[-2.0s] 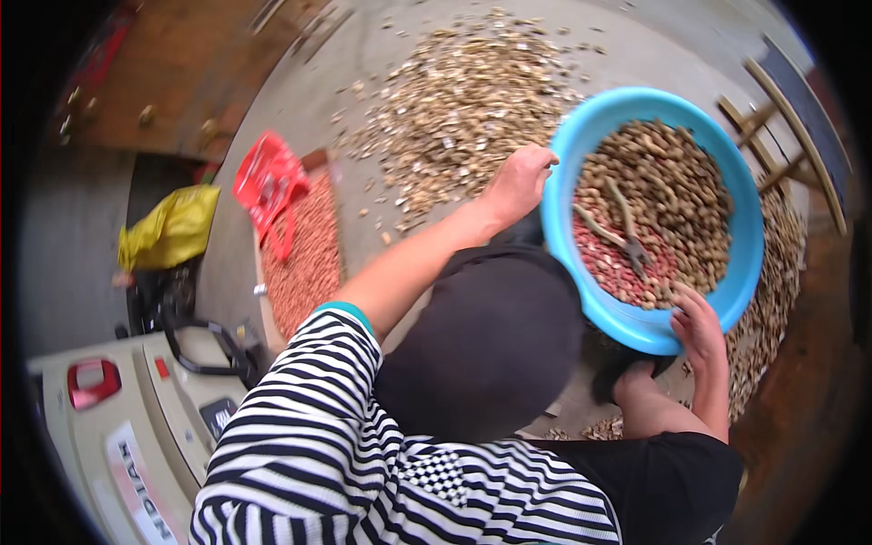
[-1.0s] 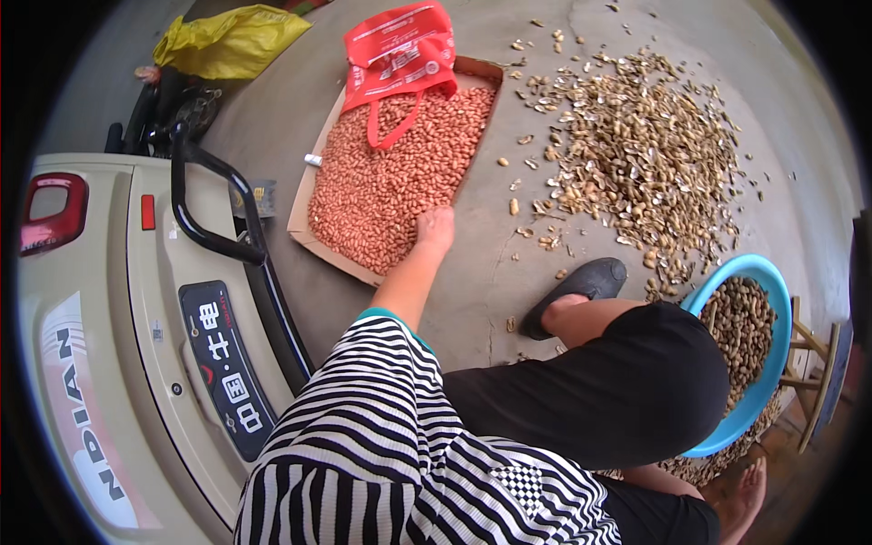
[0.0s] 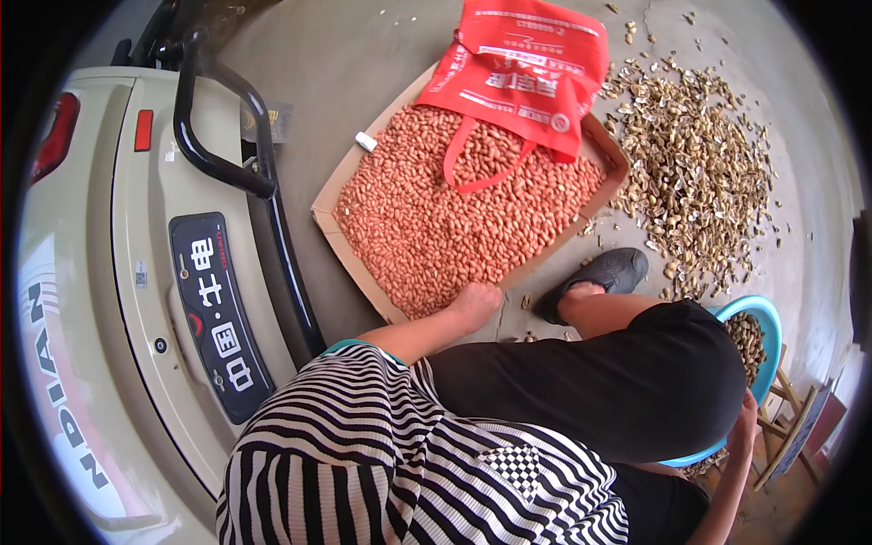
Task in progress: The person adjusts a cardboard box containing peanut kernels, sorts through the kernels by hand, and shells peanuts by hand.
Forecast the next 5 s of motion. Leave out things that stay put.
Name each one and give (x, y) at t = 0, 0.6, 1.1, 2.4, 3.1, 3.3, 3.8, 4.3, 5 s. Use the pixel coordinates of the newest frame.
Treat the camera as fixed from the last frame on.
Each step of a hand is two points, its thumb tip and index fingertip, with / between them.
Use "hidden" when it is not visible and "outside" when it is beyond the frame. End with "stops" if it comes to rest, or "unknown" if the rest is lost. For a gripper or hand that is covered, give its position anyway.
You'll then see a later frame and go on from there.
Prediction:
cardboard tray of peanut kernels: (467, 191) (470, 207) (469, 209) (500, 195) (533, 182) (538, 174) (543, 168) (529, 167) (529, 167)
red tote bag: (522, 74) (527, 88) (524, 87) (594, 108) (660, 121) (676, 131) (686, 138) (672, 132) (672, 132)
small white bottle: (365, 140) (363, 151) (345, 203) (375, 200) (398, 159) (405, 146) (409, 139) (430, 147) (505, 157)
left hand: (489, 302)/(488, 302) (368, 159)/(359, 165) (355, 212)/(345, 217) (377, 208)/(378, 210) (403, 167)/(403, 171) (410, 153)/(410, 157) (414, 147)/(411, 144) (435, 158)/(426, 153) (487, 178)/(484, 159)
right hand: (732, 388)/(726, 381) (567, 312)/(572, 314) (676, 286)/(670, 282) (654, 220)/(658, 223) (690, 259)/(693, 257) (689, 272)/(693, 270) (682, 289)/(692, 283) unknown

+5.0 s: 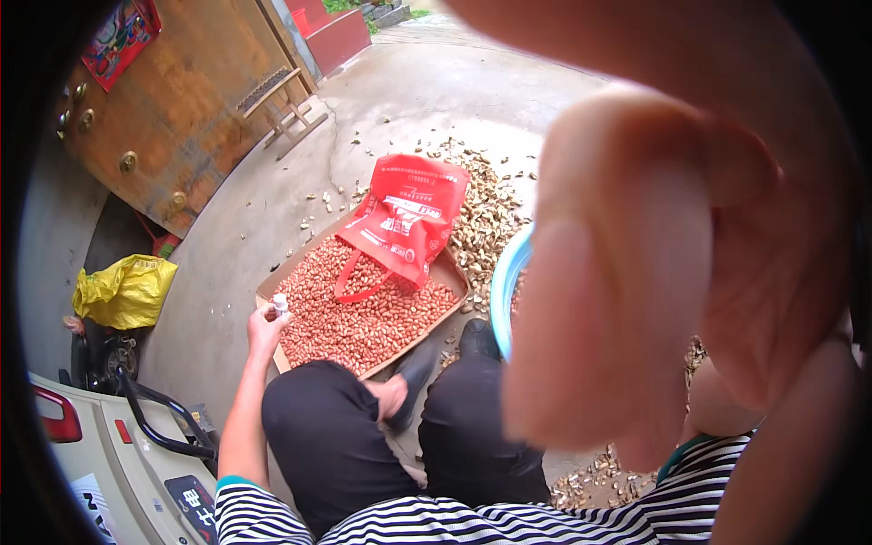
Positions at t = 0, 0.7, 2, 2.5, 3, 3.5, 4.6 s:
red tote bag: (409, 214) (409, 214) (408, 219) (398, 231) stops
small white bottle: (278, 304) (287, 307) (318, 344) (299, 357) (256, 370) (250, 327) (250, 327)
left hand: (286, 318)/(283, 312) (292, 320)/(290, 311) (329, 357)/(330, 351) (309, 367)/(308, 361) (265, 373)/(265, 375) (315, 349)/(316, 345) (349, 352)/(352, 348)
right hand: (151, 366)/(197, 81) (451, 219)/(463, 220) (455, 194)/(454, 191) (391, 320)/(387, 323) (417, 356)/(415, 358) (422, 356)/(419, 359) (411, 335)/(404, 342)

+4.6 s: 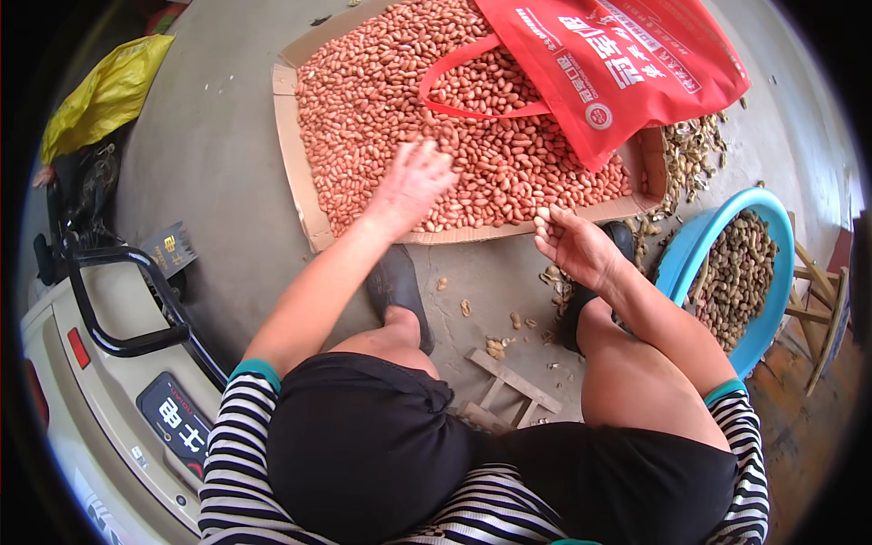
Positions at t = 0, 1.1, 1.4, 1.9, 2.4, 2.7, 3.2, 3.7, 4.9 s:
left hand: (438, 184)/(445, 177) (361, 192)/(338, 177) (438, 142)/(430, 115) (361, 144)/(360, 122) (341, 184)/(347, 174) (354, 189)/(359, 182) (349, 182)/(351, 178) (353, 186)/(354, 185) (354, 177)/(356, 169)

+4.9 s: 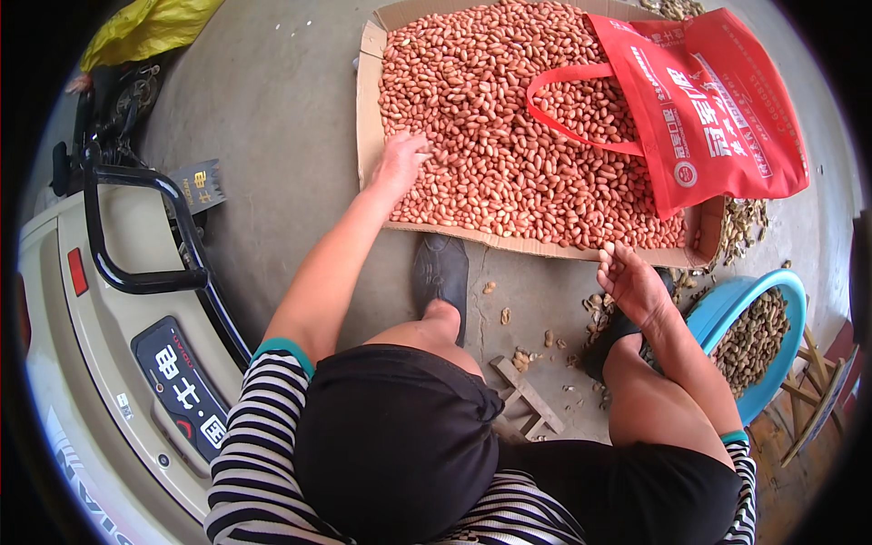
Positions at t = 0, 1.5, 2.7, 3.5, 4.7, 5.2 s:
handful of picked peanuts: (606, 252) (588, 243) stops
left hand: (423, 157)/(427, 150) (458, 171)/(462, 166) (452, 152)/(447, 150) (459, 146)/(455, 149) (494, 164)/(498, 158) (504, 168)/(509, 164)
right hand: (620, 244)/(606, 247) (601, 233)/(589, 234) stops

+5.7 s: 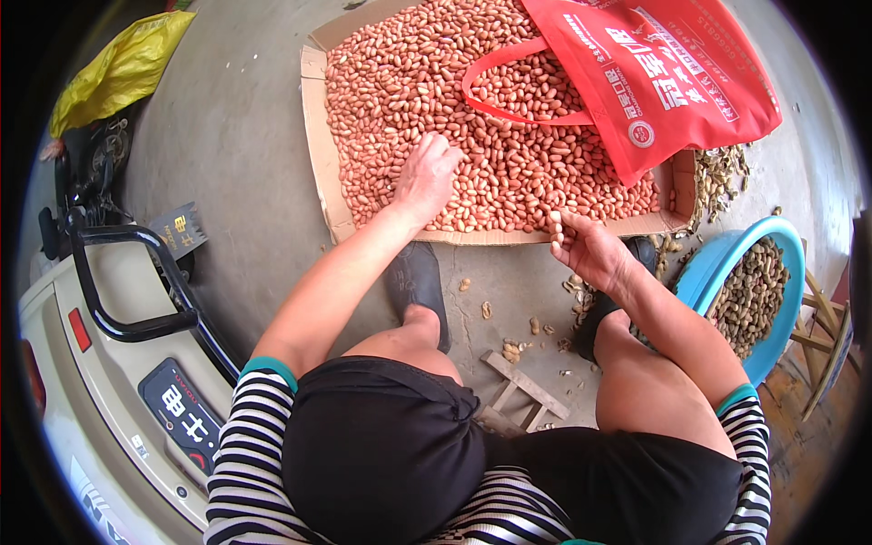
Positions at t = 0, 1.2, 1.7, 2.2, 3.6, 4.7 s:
left hand: (455, 160)/(457, 159) (458, 195)/(463, 184) (417, 183)/(420, 178) (430, 189)/(433, 187) (442, 190)/(447, 182) (433, 175)/(445, 166)

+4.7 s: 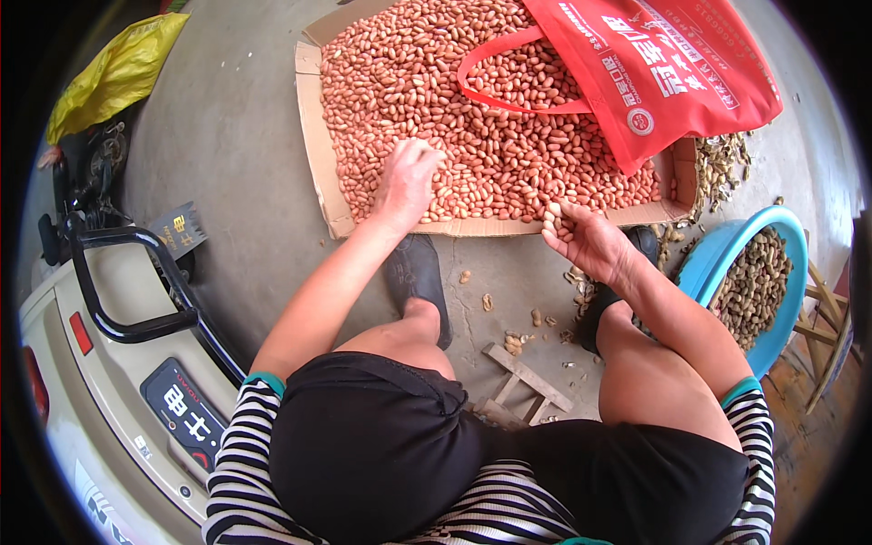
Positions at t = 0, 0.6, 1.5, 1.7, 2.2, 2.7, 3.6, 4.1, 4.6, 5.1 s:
left hand: (430, 167)/(441, 158) (416, 157)/(419, 149) (508, 189)/(506, 184) (540, 220)/(546, 212) (433, 135)/(440, 126) (421, 142)/(425, 134) (485, 148)/(485, 151) (498, 154)/(496, 147) (500, 154)/(495, 152) (538, 200)/(540, 194)

